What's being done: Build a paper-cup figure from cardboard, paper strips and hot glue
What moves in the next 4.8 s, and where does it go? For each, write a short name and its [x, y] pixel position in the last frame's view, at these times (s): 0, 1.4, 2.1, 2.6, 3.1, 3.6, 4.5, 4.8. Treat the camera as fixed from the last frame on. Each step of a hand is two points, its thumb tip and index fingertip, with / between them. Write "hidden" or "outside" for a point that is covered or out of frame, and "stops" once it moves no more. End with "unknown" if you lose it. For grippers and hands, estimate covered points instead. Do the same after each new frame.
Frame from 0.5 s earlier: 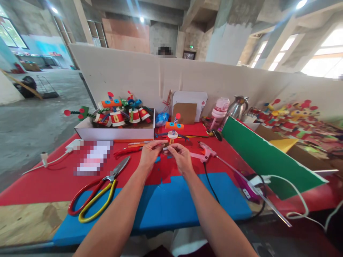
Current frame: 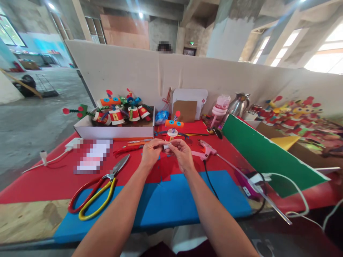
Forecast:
left hand: [163, 145]/[168, 144] [163, 144]/[168, 141] [168, 145]/[168, 145] stops
right hand: [169, 144]/[172, 143] [171, 143]/[175, 143] [172, 144]/[173, 144] [165, 146]/[170, 134] [168, 144]/[168, 139] [171, 145]/[172, 145] [204, 150]/[210, 155] [207, 151]/[207, 154]

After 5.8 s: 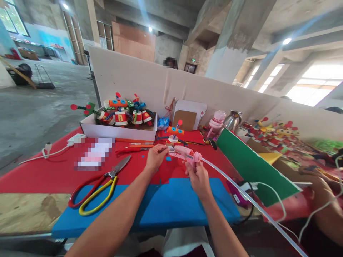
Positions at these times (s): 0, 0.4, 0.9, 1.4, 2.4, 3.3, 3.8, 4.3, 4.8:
pink hot glue gun: [188, 154] [186, 154] [184, 154] [184, 154] [186, 155] [188, 154] [189, 155] [204, 153] [206, 156]
right hand: [187, 161]/[185, 162] [185, 162]/[184, 157] [184, 163]/[183, 156] [184, 163]/[183, 156] [186, 163]/[185, 157] [188, 163]/[188, 155] [189, 163]/[189, 156] [201, 155]/[200, 160] [202, 159]/[206, 164]

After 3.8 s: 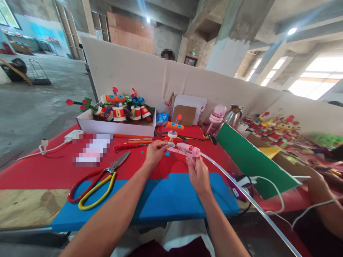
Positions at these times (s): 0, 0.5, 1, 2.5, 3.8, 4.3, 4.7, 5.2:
pink hot glue gun: [188, 150] [204, 148] [206, 151] [208, 156] stops
left hand: [169, 145]/[169, 145] [170, 144]/[168, 143] [170, 143]/[169, 143] [174, 147]/[171, 148] [170, 141]/[167, 142] [172, 145]/[172, 146] [169, 141]/[170, 142] [173, 151]/[175, 148]
right hand: [188, 158]/[188, 151] [200, 150]/[199, 155] [202, 154]/[206, 159] [178, 146]/[172, 145] [180, 142]/[176, 144] [176, 145]/[176, 148] [177, 146]/[177, 148] [175, 147]/[174, 150]

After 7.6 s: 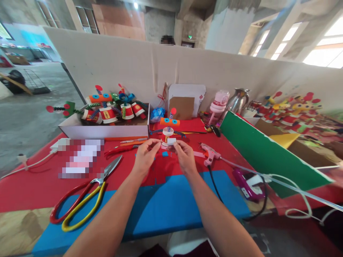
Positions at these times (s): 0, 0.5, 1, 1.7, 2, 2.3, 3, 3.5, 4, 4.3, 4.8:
small white and brown cardboard piece: [171, 141] [164, 144] [164, 145] [169, 145] [167, 146] [165, 146] [162, 144] [163, 145] [165, 146] [164, 148] [163, 145]
left hand: [162, 143]/[163, 142] [166, 145]/[163, 146] [165, 147]/[162, 149] [165, 146]/[164, 144] [169, 149]/[166, 151] [168, 148]/[162, 151] [165, 146]/[158, 147] [165, 147]/[159, 148] stops
right hand: [173, 141]/[170, 143] [166, 146]/[164, 150] [165, 147]/[165, 148] [169, 147]/[169, 146] [167, 148]/[167, 148] [165, 149]/[167, 148] [177, 139]/[175, 144] [177, 139]/[176, 145] [166, 149]/[164, 141] [167, 148]/[165, 143] [167, 147]/[168, 146]

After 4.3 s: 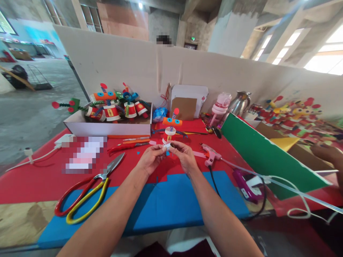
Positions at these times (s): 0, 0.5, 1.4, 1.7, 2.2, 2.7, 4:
small white and brown cardboard piece: [167, 147] [166, 144] [168, 145] [173, 144] [169, 147] stops
left hand: [169, 149]/[164, 149] [169, 147]/[164, 148] [172, 147]/[167, 151] [170, 148]/[168, 147] stops
right hand: [169, 147]/[168, 142] [170, 146]/[170, 146] [170, 147]/[171, 149] [175, 144]/[176, 146] [173, 147]/[175, 149] [175, 143]/[173, 148] [207, 157]/[211, 163]

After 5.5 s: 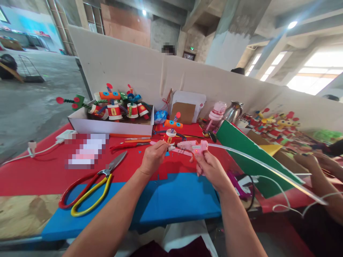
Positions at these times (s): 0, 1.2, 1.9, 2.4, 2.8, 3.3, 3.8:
pink hot glue gun: [194, 148] [193, 147] [195, 147] [207, 146] [209, 147] [200, 148] [202, 146]
left hand: [168, 147]/[171, 146] [168, 147]/[171, 147] [169, 147]/[171, 147] [168, 146]/[173, 146] [167, 147]/[173, 146] [166, 146]/[171, 145] [161, 143]/[166, 142]
right hand: [194, 151]/[193, 160] [193, 152]/[194, 161] [194, 151]/[196, 161] [205, 147]/[205, 155] [205, 149]/[204, 154] [197, 146]/[201, 150] [175, 139]/[168, 140]

